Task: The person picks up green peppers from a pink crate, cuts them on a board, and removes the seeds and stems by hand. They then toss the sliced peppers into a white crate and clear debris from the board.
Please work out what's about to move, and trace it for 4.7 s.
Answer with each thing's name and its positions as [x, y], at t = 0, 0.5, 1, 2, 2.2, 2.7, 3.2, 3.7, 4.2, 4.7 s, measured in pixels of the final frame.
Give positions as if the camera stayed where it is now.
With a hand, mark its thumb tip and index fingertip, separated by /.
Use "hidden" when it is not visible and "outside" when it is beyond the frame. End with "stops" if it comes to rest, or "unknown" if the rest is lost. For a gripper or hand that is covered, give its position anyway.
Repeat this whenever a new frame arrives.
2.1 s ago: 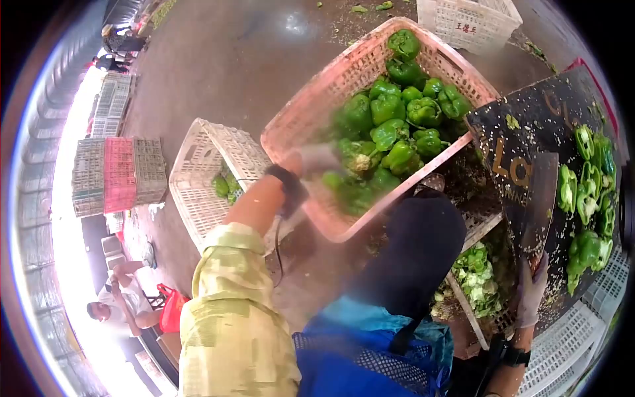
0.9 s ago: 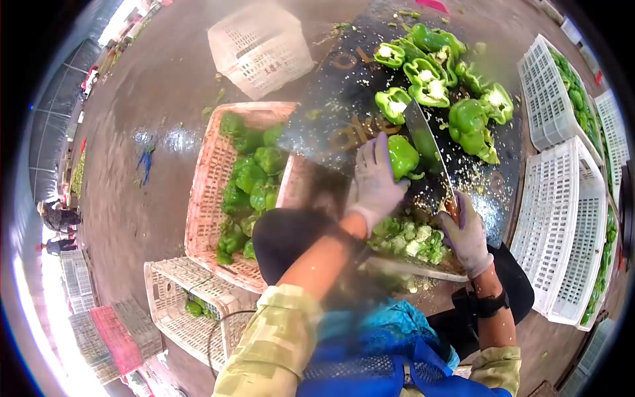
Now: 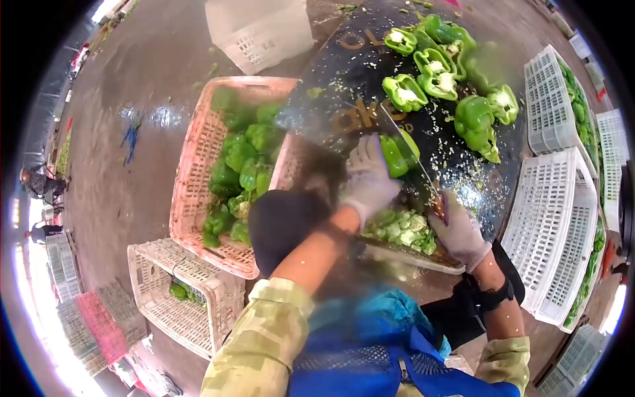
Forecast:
cleaver with wooden handle: [415, 159] [399, 141] [401, 150] [421, 141] [421, 149] [435, 153] [404, 139] [432, 121] [407, 135] [419, 144]
green bell pepper: [397, 155] [398, 154] [439, 127] stops
green bell pepper: hidden hidden hidden [220, 139] [299, 141] [410, 143] [397, 142] [401, 127] stops
left hand: [394, 180]/[374, 135] [393, 176]/[374, 132] [280, 106]/[278, 90] [212, 137]/[224, 128] [296, 126]/[310, 121] [397, 142]/[387, 125] [390, 144]/[380, 123] [372, 112]/[358, 97] [220, 153]/[208, 153] [242, 166]/[223, 177]
right hand: [433, 213]/[439, 194] [419, 195]/[426, 181] [419, 201]/[421, 178] [428, 189]/[439, 166] [431, 204]/[439, 181] [451, 228]/[460, 205] [424, 194]/[434, 177] [440, 194]/[446, 168] [421, 184]/[427, 163] [425, 188]/[431, 168]

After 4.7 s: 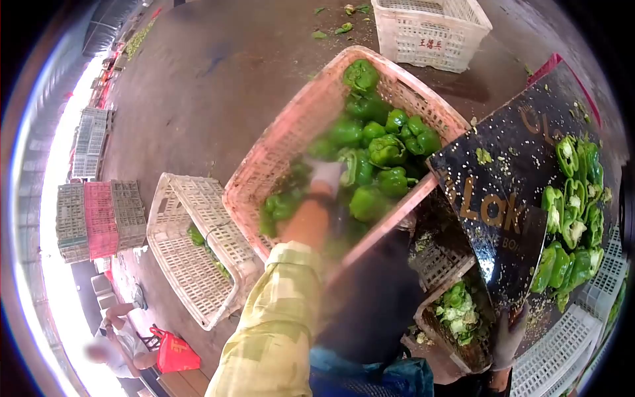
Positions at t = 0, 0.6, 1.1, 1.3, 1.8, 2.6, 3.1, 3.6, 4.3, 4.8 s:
cleaver with wooden handle: [521, 260] [556, 281] [547, 320] [551, 317] [546, 322] stops
green pepper half with stem: hidden [451, 207] [516, 364] [500, 333] [496, 392] outside outside outside [478, 390] [502, 396]
left hand: [343, 162]/[312, 159] [456, 233]/[450, 142] [493, 383]/[510, 367] [484, 346]/[496, 332] outside/[494, 390] outside outside/[502, 393] [491, 387]/[495, 386] [503, 373]/[518, 353] [488, 341]/[501, 337]
right hand: [506, 312]/[520, 297] [513, 351]/[529, 340] [515, 344]/[536, 341] [517, 346]/[533, 339] outside outside outside outside/[483, 396] outside/[491, 383] outside/[500, 388]

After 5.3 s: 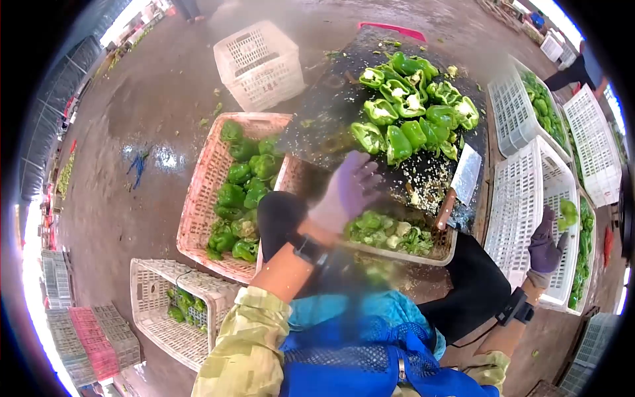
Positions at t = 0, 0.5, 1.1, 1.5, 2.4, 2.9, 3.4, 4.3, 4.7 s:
green pepper half: [398, 144] [390, 135] [380, 195] [389, 221] [382, 229] [387, 208] [388, 195] [391, 196] [394, 204]
left hand: [354, 154]/[369, 157] [351, 154]/[363, 161] [378, 163]/[393, 175] [403, 200]/[418, 194] [386, 244]/[411, 203] [394, 221]/[398, 185] [385, 163]/[410, 165] [403, 184]/[409, 161] [404, 188]/[411, 169]
right hand: [565, 229]/[552, 208] [390, 153]/[382, 145] [390, 207]/[391, 185] [393, 236]/[389, 212] [386, 243]/[383, 222] [390, 222]/[404, 200] [417, 216]/[426, 191] [395, 203]/[392, 199] [411, 212]/[404, 193]

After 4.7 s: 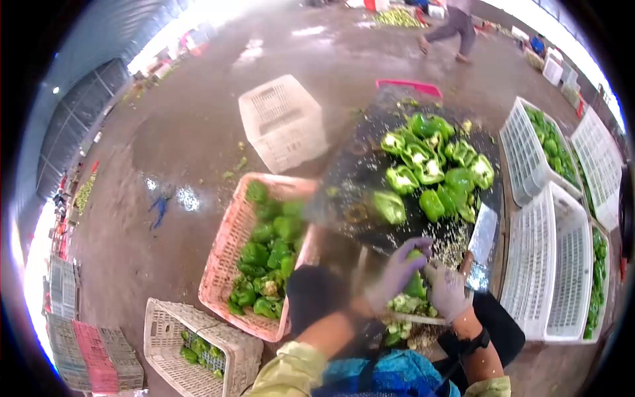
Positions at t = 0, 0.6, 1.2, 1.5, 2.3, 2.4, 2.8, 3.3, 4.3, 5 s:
green bell pepper: [432, 204] [432, 204] [432, 204] [432, 204] [432, 204] [432, 204] [432, 204] [432, 204] [429, 202] [413, 272]
green bell pepper: [389, 206] [389, 206] [389, 206] [389, 206] [396, 206] [409, 215] [430, 260] [415, 267] hidden hidden
green pepper half: [415, 276] [421, 272] [414, 258] [551, 253] hidden hidden hidden hidden hidden hidden
left hand: [425, 262]/[431, 243] [414, 247]/[424, 245] [408, 233]/[428, 233] [403, 237]/[412, 243] [373, 230]/[375, 233] [376, 228]/[382, 230] [427, 247]/[427, 241] [412, 241]/[418, 231] [394, 235]/[400, 235] [422, 284]/[427, 249]
right hand: [430, 282]/[423, 264] [415, 288]/[431, 257] [436, 268]/[429, 259] [558, 276]/[552, 270] [398, 220]/[403, 208] [412, 225]/[412, 210] [443, 260]/[439, 253] [434, 273]/[432, 260] [427, 212]/[439, 194] [415, 297]/[413, 267]

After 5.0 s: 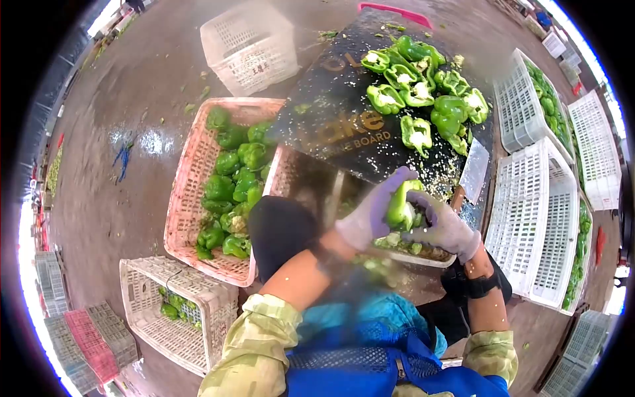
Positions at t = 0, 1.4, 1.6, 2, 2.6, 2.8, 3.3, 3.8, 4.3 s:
green bell pepper: [402, 204] [459, 202] [430, 205] [429, 195] hidden hidden hidden hidden hidden
large green pepper half: [475, 105] [475, 105] [475, 105] [475, 105] [475, 105] [475, 105] [475, 105] [475, 106] [483, 124]
left hand: [415, 221]/[420, 178] [375, 147]/[403, 156] [401, 167]/[413, 164] [411, 170]/[418, 170] [389, 158]/[396, 160] [369, 156]/[384, 157] [353, 92]/[364, 96] [362, 90]/[375, 97] [421, 107]/[432, 121]
right hand: [406, 235]/[403, 198] [467, 203]/[444, 182] [456, 209]/[437, 187] [455, 206]/[445, 193] [422, 147]/[435, 118] [414, 127]/[420, 108] [394, 89]/[397, 80] [480, 111]/[489, 104] [481, 121]/[471, 112]

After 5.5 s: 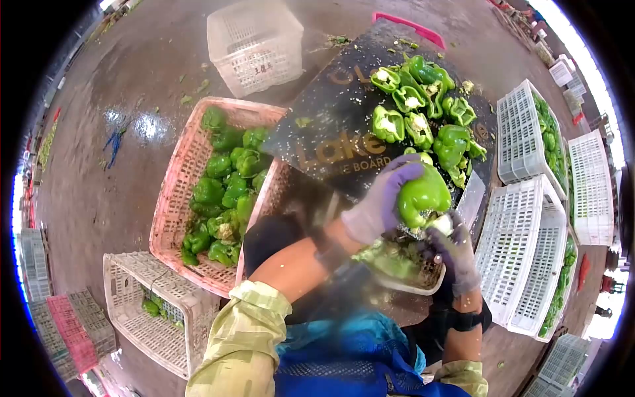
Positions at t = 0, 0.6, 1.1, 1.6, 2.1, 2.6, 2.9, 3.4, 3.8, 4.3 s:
large green pepper half: [424, 197] [438, 209] [430, 202] [445, 222] [454, 223] [430, 222] [541, 282] [555, 355] [559, 332] [554, 323]
left hand: [422, 177]/[422, 160] [392, 153]/[408, 148] [432, 213]/[435, 172] [419, 171]/[440, 176] [436, 225]/[440, 214] [429, 232]/[435, 211] [462, 246]/[500, 216] [510, 342]/[524, 330] [511, 336]/[521, 327] [513, 335]/[522, 327]
right hand: [424, 237]/[433, 213] [475, 227]/[458, 194] [443, 222]/[453, 186] [430, 249]/[436, 200] [450, 245]/[443, 211] [420, 257]/[454, 207] [527, 307]/[564, 272] [549, 355]/[560, 358] [553, 334]/[563, 335] [548, 332]/[558, 324]

